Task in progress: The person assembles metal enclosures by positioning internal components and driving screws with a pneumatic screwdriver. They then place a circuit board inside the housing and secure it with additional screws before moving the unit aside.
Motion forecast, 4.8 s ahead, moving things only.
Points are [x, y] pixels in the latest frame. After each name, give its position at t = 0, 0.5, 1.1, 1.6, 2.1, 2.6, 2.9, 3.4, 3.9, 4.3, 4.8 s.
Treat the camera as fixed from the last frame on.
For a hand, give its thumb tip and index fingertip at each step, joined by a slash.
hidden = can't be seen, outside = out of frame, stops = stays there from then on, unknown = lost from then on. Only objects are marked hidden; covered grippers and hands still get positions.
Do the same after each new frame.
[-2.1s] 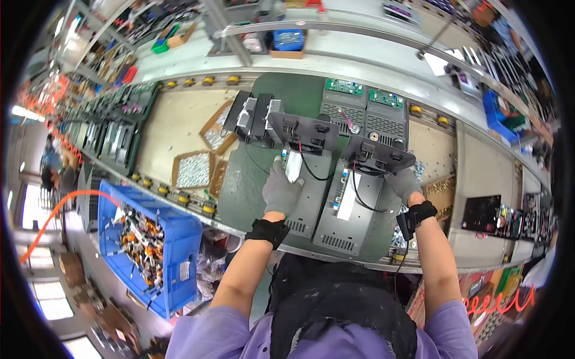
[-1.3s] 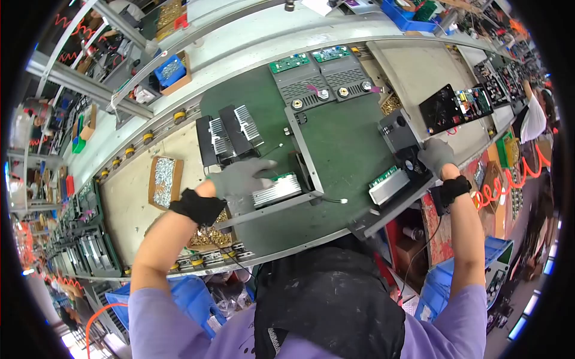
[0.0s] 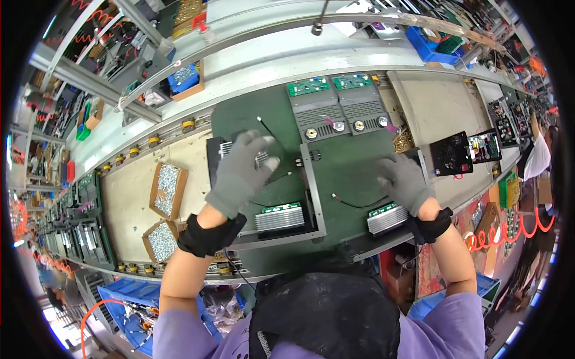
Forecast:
grey L-shaped metal chassis with heatsink: [398, 215] [403, 211] [426, 194] [418, 153] [411, 144] [400, 141] [405, 144] [402, 140] stops
vented grey panel with green circuit board: [361, 102] [367, 99] [380, 93] [368, 177] [374, 176] [361, 182] [354, 181] [354, 179] [345, 189] stops
vented grey panel with green circuit board: [316, 108] [316, 108] [316, 108] [316, 108] [316, 108] [316, 108] [316, 108] [318, 108] [342, 114] [300, 199] [178, 274]
left hand: [270, 159]/[265, 138] [362, 136]/[359, 115] [407, 139]/[410, 138] [381, 218]/[385, 213] [398, 209]/[398, 196] [393, 211]/[392, 189] [382, 214]/[393, 189] [388, 214]/[396, 186] [332, 139]/[306, 128] [281, 241]/[274, 190] [182, 282]/[165, 273]
right hand: [381, 180]/[378, 168] [421, 206]/[426, 195] [453, 182]/[454, 173] [428, 126]/[425, 122] [418, 112]/[414, 110] [407, 109]/[403, 105] [410, 115]/[410, 112] [344, 108]/[349, 109] [387, 77]/[382, 86] [359, 148]/[356, 138] [303, 243]/[303, 235]

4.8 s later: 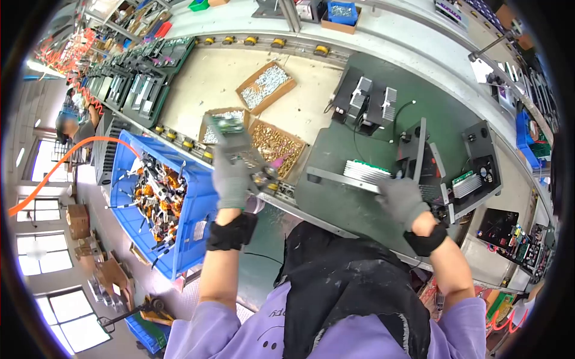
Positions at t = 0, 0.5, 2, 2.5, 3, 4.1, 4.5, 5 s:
grey L-shaped metal chassis with heatsink: [382, 177] [396, 189] [420, 194] [429, 200] stops
vented grey panel with green circuit board: [241, 151] [325, 154] [363, 171] stops
pneumatic screwdriver: [442, 288] [442, 288] [442, 288] [442, 288] [442, 288] [443, 292] [429, 273] [359, 249]
orange coiled air hose: [510, 321] [510, 321] [510, 321] [510, 321] [510, 321] [510, 321] [502, 327] [465, 344]
cardboard box of black screws: hidden hidden [338, 165] [339, 165] [335, 136] hidden hidden [344, 151]
green work pallet: [400, 148] [400, 148] [424, 162] [427, 171] stops
left hand: [238, 160]/[227, 142] [323, 169]/[318, 152] [324, 165]/[321, 165] [340, 157]/[340, 151] [322, 132]/[325, 119] [316, 129]/[309, 117] [335, 110]/[340, 113] [363, 189]/[362, 193]
right hand: [379, 199]/[383, 191] [402, 207]/[400, 199] [416, 209]/[432, 196] [410, 238]/[419, 236] [408, 249]/[413, 247] [438, 297]/[444, 296] [419, 282]/[431, 279] [342, 257]/[366, 249]

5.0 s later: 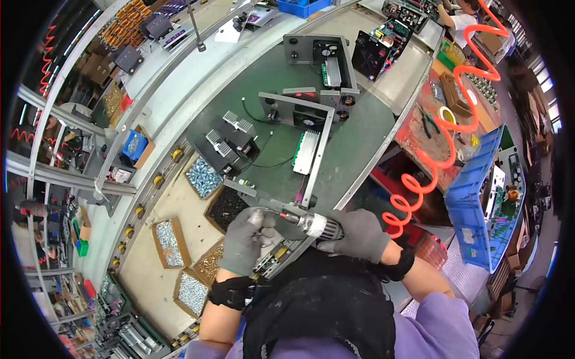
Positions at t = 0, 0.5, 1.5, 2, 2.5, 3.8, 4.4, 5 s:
pneumatic screwdriver: [322, 227] [344, 238] [339, 194] [290, 48] hidden hidden [434, 153] [332, 238]
orange coiled air hose: [449, 126] [474, 80] outside outside hidden hidden [510, 43] [455, 187]
left hand: [258, 212]/[266, 211] [267, 201]/[276, 204] [302, 160]/[326, 175] outside unknown
right hand: [321, 247]/[325, 220] [333, 257]/[340, 229] [449, 146]/[451, 77] unknown

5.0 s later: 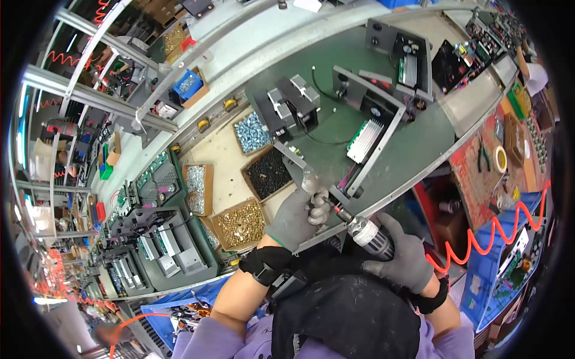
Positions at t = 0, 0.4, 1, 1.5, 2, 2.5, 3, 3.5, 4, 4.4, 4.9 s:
pneumatic screwdriver: [370, 239] [374, 239] [387, 241] [382, 232] [381, 229] [380, 223] [383, 222] [365, 244] [364, 247] [368, 246] [382, 244]
orange coiled air hose: [494, 233] [483, 228] [476, 248] [456, 254] [457, 248] [460, 232] [465, 225] [454, 242] [452, 249] [455, 254] [461, 249]
left hand: [308, 172]/[325, 185] [326, 181]/[340, 198] [335, 188]/[348, 198] [346, 205]/[345, 184] [350, 205]/[345, 186] [351, 205]/[344, 189] [342, 203]/[343, 186] [313, 204]/[320, 207] [315, 199]/[327, 213] [334, 203]/[333, 214] [325, 193]/[325, 212]
right hand: [364, 269]/[382, 215] [369, 268]/[386, 218] [380, 270]/[392, 223] [378, 252]/[390, 219] [379, 249]/[387, 217] [384, 239]/[390, 209] [383, 239]/[392, 210] [362, 264]/[376, 231] [360, 267]/[374, 235] [365, 267]/[378, 238] [377, 269]/[388, 237]

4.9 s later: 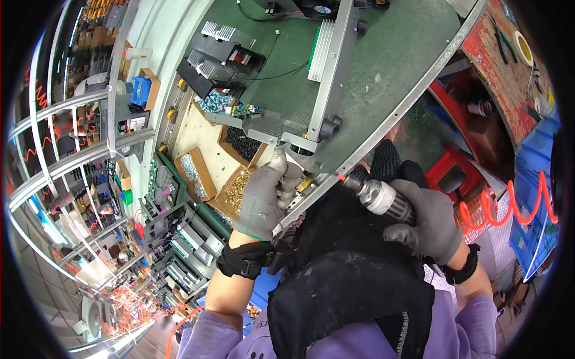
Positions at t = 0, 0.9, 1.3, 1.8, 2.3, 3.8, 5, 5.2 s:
vented grey panel with green circuit board: [265, 128] [266, 128] [227, 174] stops
pneumatic screwdriver: [386, 200] [386, 174] [383, 170] [383, 196] [375, 166] [376, 171] [353, 205] [343, 202]
orange coiled air hose: [508, 205] [513, 169] [508, 165] [505, 209] [495, 194] [494, 190] [476, 215] [474, 218]
left hand: [279, 150]/[288, 174] [293, 132]/[302, 161] [300, 159]/[316, 167] [315, 149]/[333, 160] [270, 132]/[306, 143] [317, 152]/[326, 153] [305, 181]/[318, 180] [260, 206]/[284, 196]
right hand: [383, 239]/[394, 188] [397, 201]/[401, 159] [396, 199]/[396, 153] [387, 229]/[395, 183] [377, 190]/[389, 160] [378, 195]/[390, 167] [357, 231]/[366, 198] [347, 227]/[356, 198]

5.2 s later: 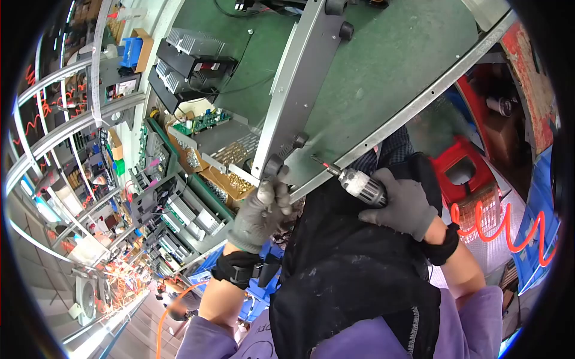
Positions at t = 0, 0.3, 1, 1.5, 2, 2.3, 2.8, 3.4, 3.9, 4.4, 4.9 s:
vented grey panel with green circuit board: [222, 145] [222, 145] [222, 145] [222, 145] [222, 145] [222, 145] [222, 142] [220, 142] [220, 141] [215, 135] [215, 135]
pneumatic screwdriver: [362, 187] [352, 184] [364, 198] [363, 196] [358, 195] [352, 182] [346, 180] [343, 174] [342, 171] [432, 155] [502, 111]
orange coiled air hose: [503, 229] [493, 218] [501, 233] [500, 230] [498, 229] [490, 215] [487, 211] [484, 208] [490, 197] hidden hidden
left hand: [262, 187]/[291, 173] [199, 177]/[251, 175] [297, 160]/[313, 161] [296, 158]/[311, 160] [301, 165]/[318, 163] [216, 198]/[268, 176] [248, 167]/[263, 163] [251, 165]/[263, 163] [246, 160]/[266, 160] [352, 129]/[355, 131] [433, 24]/[441, 50]
right hand: [365, 218]/[377, 183] [354, 212]/[366, 180] [366, 228]/[378, 191] [366, 227]/[378, 189] [361, 227]/[372, 190] [353, 210]/[365, 176] [347, 208]/[358, 173] [347, 197]/[357, 164] [349, 191]/[356, 159] [430, 190]/[446, 153] [509, 145]/[508, 107]

